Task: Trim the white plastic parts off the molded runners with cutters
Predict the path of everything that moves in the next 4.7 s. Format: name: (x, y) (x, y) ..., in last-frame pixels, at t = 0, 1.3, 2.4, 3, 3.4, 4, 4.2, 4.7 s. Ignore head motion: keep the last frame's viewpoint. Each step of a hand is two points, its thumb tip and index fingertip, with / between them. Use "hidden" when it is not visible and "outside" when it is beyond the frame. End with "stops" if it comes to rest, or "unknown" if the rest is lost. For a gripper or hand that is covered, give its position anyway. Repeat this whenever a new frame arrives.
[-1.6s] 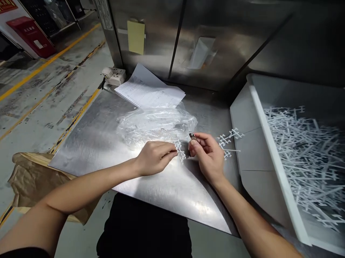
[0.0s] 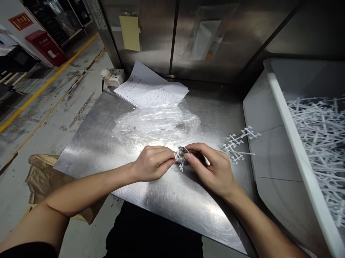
white plastic runner: (179, 158) (179, 159) (179, 157) (173, 150) (173, 150) (173, 148) stops
left hand: (176, 159)/(179, 161) (175, 157)/(176, 159) (177, 158)/(177, 158) (170, 149)/(169, 155) stops

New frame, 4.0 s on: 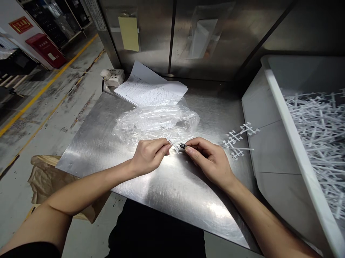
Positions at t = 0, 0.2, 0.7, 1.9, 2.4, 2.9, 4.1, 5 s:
white plastic runner: (174, 145) (172, 145) (172, 145) (178, 154) (179, 156) (180, 156) (180, 158) (172, 145)
left hand: (170, 145)/(169, 153) (170, 145)/(169, 153) (170, 145)/(168, 153) (175, 155)/(171, 160) (176, 156)/(170, 162) (177, 158)/(173, 162) (176, 157)/(174, 160) (169, 146)/(168, 152)

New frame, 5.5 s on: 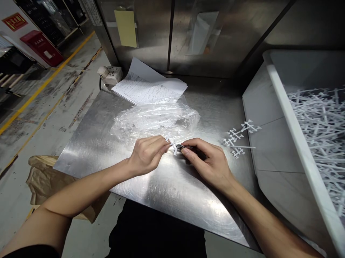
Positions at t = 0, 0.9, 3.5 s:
right hand: (183, 149)/(181, 149) (180, 153)/(179, 152) (188, 138)/(187, 134)

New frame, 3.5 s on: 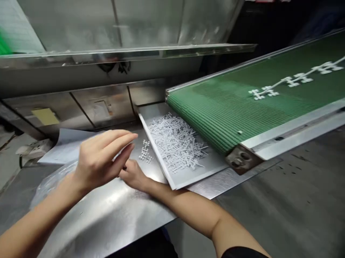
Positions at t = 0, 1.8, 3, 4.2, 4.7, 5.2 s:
small metal cutters: hidden (119, 161) (111, 171) (112, 176) (111, 176) (109, 179)
white plastic runner: (280, 85) (92, 173) (106, 180) stops
left hand: (129, 144)/(138, 138) (104, 171)/(108, 164) (104, 188)/(110, 189) (111, 184)/(112, 189) (111, 183)/(112, 186) (109, 184)/(110, 189)
right hand: (113, 168)/(112, 166) (116, 161)/(120, 162) (114, 172)/(110, 172) (114, 174)/(115, 178) (112, 176)/(112, 178) (110, 179)/(109, 180)

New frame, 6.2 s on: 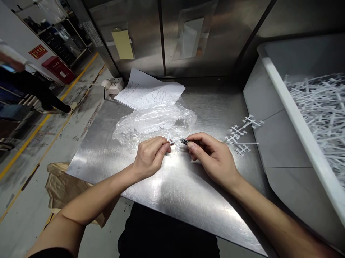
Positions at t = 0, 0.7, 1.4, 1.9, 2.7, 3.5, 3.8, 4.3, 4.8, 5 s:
small metal cutters: (184, 141) (182, 144) (181, 147) (180, 147) (187, 140) (183, 144) (182, 145) (181, 147) stops
white plastic runner: (174, 142) (172, 141) (172, 142) (173, 144) (178, 149) (181, 154) stops
left hand: (168, 144)/(169, 151) (169, 142)/(169, 152) (168, 143)/(168, 150) (170, 145)/(170, 147) (176, 152)/(174, 158) (179, 156)/(174, 163) (182, 157)/(178, 161) (179, 154)/(176, 160) (179, 156)/(177, 162) (179, 157)/(174, 165)
right hand: (188, 142)/(186, 142) (185, 145)/(182, 145) (184, 147)/(183, 149) (184, 147)/(181, 151) (191, 140)/(188, 143) (187, 145)/(184, 146) (184, 145)/(183, 150) (185, 148)/(182, 150) stops

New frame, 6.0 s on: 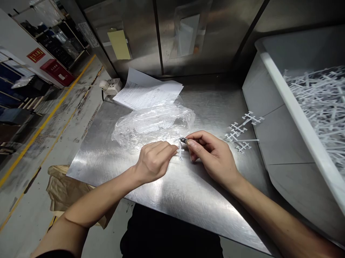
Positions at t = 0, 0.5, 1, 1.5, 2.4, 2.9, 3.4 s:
small metal cutters: (184, 140) (187, 136) (182, 142) (182, 144) (180, 148) stops
white plastic runner: (180, 150) (176, 149) (169, 140) stops
left hand: (174, 150)/(178, 151) (171, 150)/(174, 152) (164, 142)/(168, 146) (166, 143)/(169, 146) stops
right hand: (188, 140)/(186, 142) (187, 138)/(187, 136) (182, 145)/(181, 141) (181, 146)/(180, 143) (180, 150)/(180, 148) stops

